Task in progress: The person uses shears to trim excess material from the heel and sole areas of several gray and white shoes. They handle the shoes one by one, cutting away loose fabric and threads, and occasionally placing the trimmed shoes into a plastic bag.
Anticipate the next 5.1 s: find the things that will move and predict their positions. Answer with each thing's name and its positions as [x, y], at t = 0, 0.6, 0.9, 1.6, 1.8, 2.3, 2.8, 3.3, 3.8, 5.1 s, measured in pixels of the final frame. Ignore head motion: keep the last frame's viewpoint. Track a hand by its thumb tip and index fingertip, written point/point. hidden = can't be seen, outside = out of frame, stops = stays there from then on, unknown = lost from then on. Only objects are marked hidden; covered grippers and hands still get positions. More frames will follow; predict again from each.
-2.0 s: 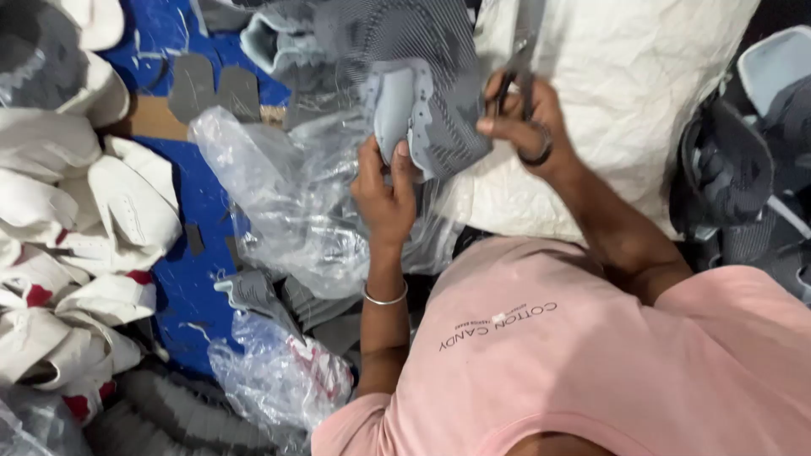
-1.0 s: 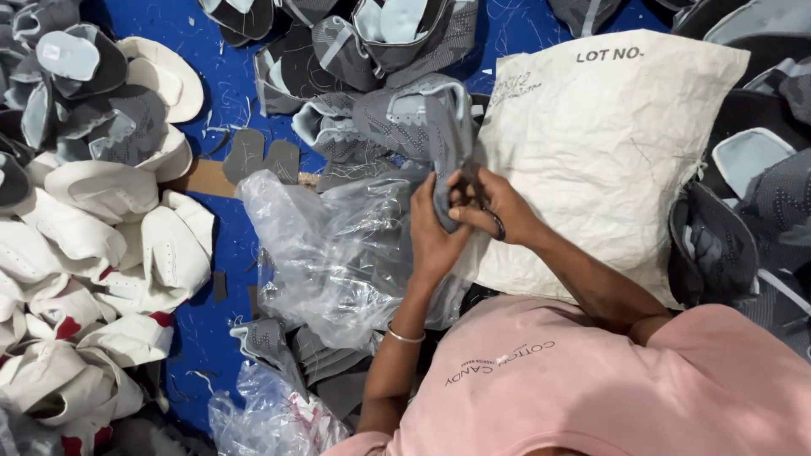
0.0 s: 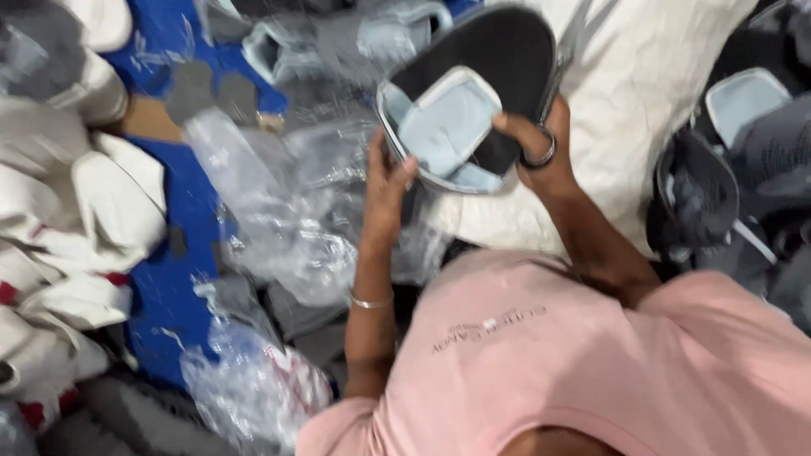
gray knit shoe upper with light blue tongue: [466, 101] [460, 107] [459, 95] [392, 107] [365, 113] [370, 106] [375, 107] [389, 111] [386, 112] [413, 181]
large metal shears with black handles: [560, 66] [551, 78] [554, 81] [492, 84] [500, 139] [477, 145] [463, 155] [466, 142] [460, 135] [464, 154]
left hand: [410, 161]/[385, 129] [381, 154]/[348, 136] [447, 149]/[434, 128] [372, 146]/[375, 124] [344, 153]/[335, 127] [353, 151]/[370, 142] [359, 153]/[355, 133] [379, 160]/[381, 143] [377, 165]/[369, 141] [383, 160]/[371, 144]
right hand: [504, 119]/[504, 73] [492, 125]/[492, 93] [489, 128]/[498, 91] [455, 125]/[462, 110] [476, 152]/[503, 126] [489, 151]/[490, 127] [484, 164]/[478, 149] [474, 155]/[489, 128] [469, 146]/[481, 117] [463, 169]/[480, 139]

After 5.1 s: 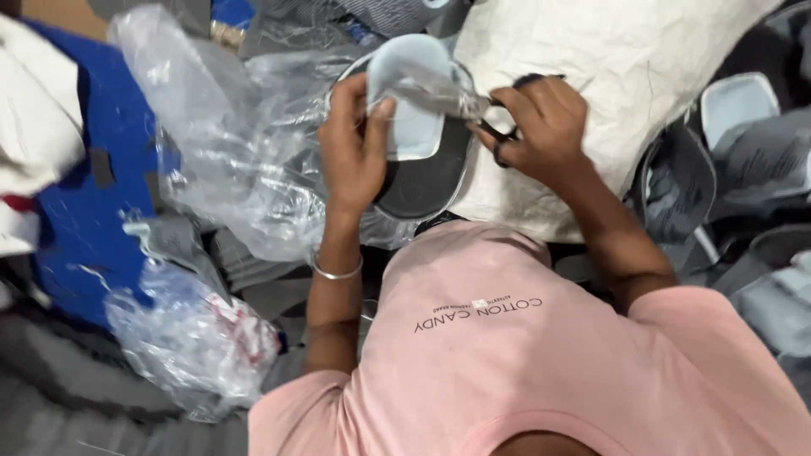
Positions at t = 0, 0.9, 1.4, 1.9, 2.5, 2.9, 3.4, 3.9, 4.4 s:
gray knit shoe upper with light blue tongue: [408, 129] [430, 137] [432, 154] [415, 154] [435, 112] [445, 120] [395, 110] [410, 118] [419, 143]
large metal shears with black handles: [471, 106] [581, 61] [481, 57] [469, 68] [487, 54] [512, 47] [498, 124] [493, 114] [520, 112]
left hand: [377, 96]/[362, 73] [384, 89]/[402, 78] [450, 143]/[450, 90] [307, 58]/[311, 43] [445, 130]/[446, 105] [434, 116]/[427, 84] [370, 87]/[377, 89] [382, 94]/[393, 98] [392, 107]/[399, 100]
right hand: [466, 124]/[495, 92] [530, 106]/[548, 84] [457, 116]/[454, 98] [434, 124]/[437, 83] [465, 113]/[453, 82] [481, 100]/[480, 74] [521, 126]/[522, 112] [512, 130]/[511, 97] [553, 118]/[553, 87]

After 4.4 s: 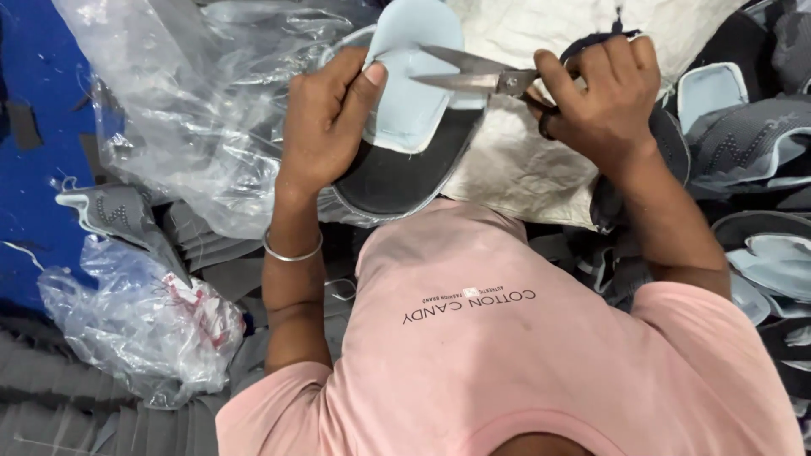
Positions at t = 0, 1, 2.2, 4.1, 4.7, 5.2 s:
gray knit shoe upper with light blue tongue: [405, 111] [412, 126] [408, 133] [408, 58] [395, 40] [392, 34]
large metal shears with black handles: [511, 82] [499, 88] [525, 111] hidden [483, 94] [474, 95]
left hand: [378, 66]/[383, 60] [374, 78]/[386, 93] [388, 81]/[360, 113] [365, 79]/[371, 68] [356, 77]/[355, 62] [363, 79]/[361, 70]
right hand: [544, 91]/[549, 57] [506, 105]/[518, 59] [532, 124]/[540, 89] unknown

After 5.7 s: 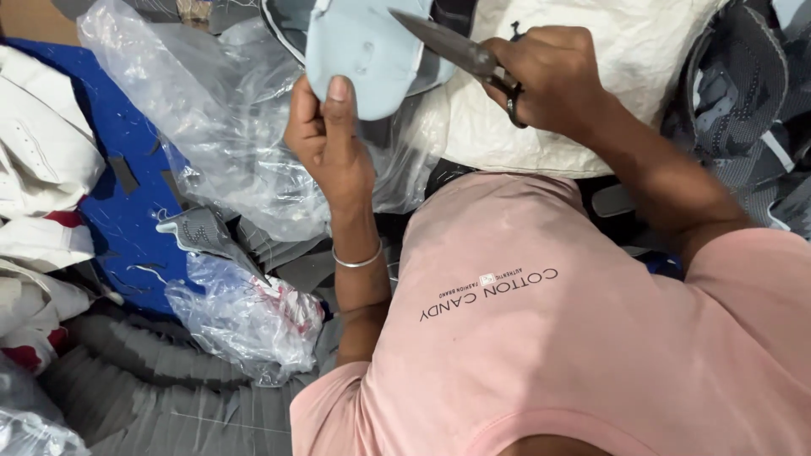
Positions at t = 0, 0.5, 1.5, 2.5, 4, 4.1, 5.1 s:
gray knit shoe upper with light blue tongue: [367, 35] [449, 47] [465, 37] [470, 42] outside outside [386, 25]
large metal shears with black handles: [482, 62] [587, 25] [574, 19] [591, 6] outside outside outside
left hand: [341, 83]/[345, 69] [362, 75]/[359, 49] [462, 171]/[466, 131] [427, 81]/[408, 38] [362, 55]/[376, 20] [390, 29]/[384, 18] [362, 81]/[369, 86]
right hand: [488, 77]/[485, 55] [507, 37]/[510, 38] [521, 30]/[529, 7] [515, 13]/[532, 5] [507, 27]/outside [493, 20]/outside outside

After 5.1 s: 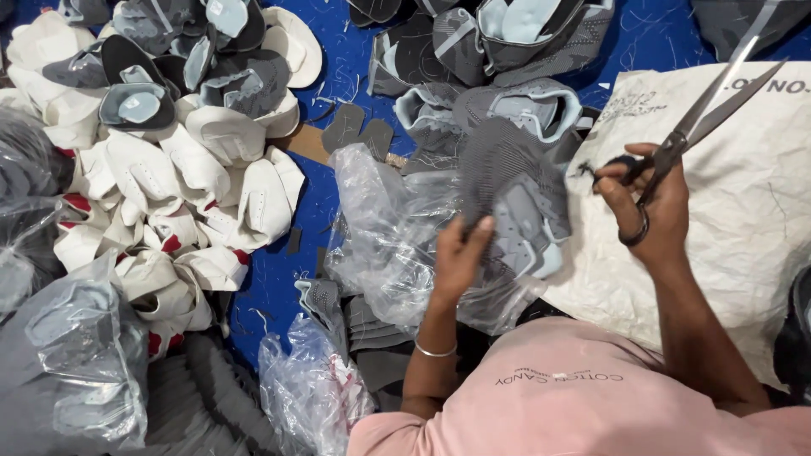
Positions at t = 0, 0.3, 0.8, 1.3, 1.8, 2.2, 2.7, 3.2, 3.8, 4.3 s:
gray knit shoe upper with light blue tongue: [514, 200] [550, 210] [552, 204] [551, 210] [547, 209] [549, 203] [551, 200] [550, 192] [536, 192] [546, 211]
large metal shears with black handles: [672, 147] [630, 189] [654, 172] [637, 185] [626, 183] [633, 180] [644, 190] [631, 183] [616, 166] [613, 177]
left hand: [489, 224]/[491, 231] [503, 212]/[509, 205] [516, 223]/[516, 208] [515, 226]/[514, 210] [509, 224]/[508, 208] [504, 216]/[501, 201] [507, 229]/[506, 209] [534, 210]/[530, 207] [486, 205]/[468, 182] [535, 215]/[536, 210]
right hand: [602, 184]/[627, 151] [621, 221]/[592, 194] [613, 213]/[605, 179] [606, 219]/[596, 200] [596, 221]/[581, 200] [606, 217]/[593, 181] [607, 239]/[597, 196] [592, 234]/[588, 195] [584, 215]/[578, 183] [584, 223]/[576, 196]

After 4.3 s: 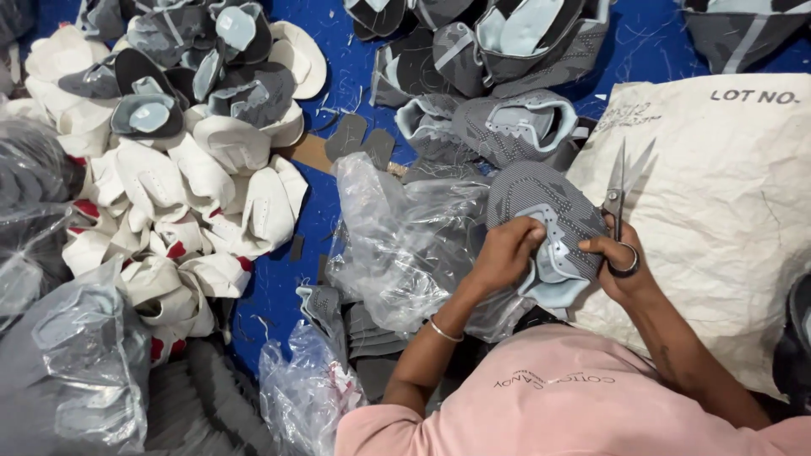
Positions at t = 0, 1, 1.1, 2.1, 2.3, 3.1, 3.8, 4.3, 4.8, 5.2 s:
gray knit shoe upper with light blue tongue: [547, 231] [558, 215] [556, 210] [561, 209] [560, 213] [543, 212] [565, 215] [562, 214] [563, 219] [581, 210]
large metal shears with black handles: [615, 200] [630, 184] [631, 183] [651, 199] [639, 201] [643, 191] [667, 196] [664, 197] [667, 202] [677, 198]
left hand: [536, 234]/[537, 229] [539, 252]/[535, 224] [541, 246]/[539, 234] [549, 235]/[543, 209] [548, 244]/[547, 232] [504, 235]/[508, 233] [478, 219]/[481, 198] [530, 248]/[533, 232] [440, 208]/[417, 193] [427, 210]/[429, 204]
right hand: [585, 244]/[578, 217] [605, 230]/[594, 199] [606, 229]/[596, 200] [616, 250]/[612, 205] [608, 256]/[601, 210] [606, 223]/[606, 190] [618, 233]/[621, 189] [618, 244]/[625, 200] [619, 247]/[622, 208] [636, 227]/[651, 201]

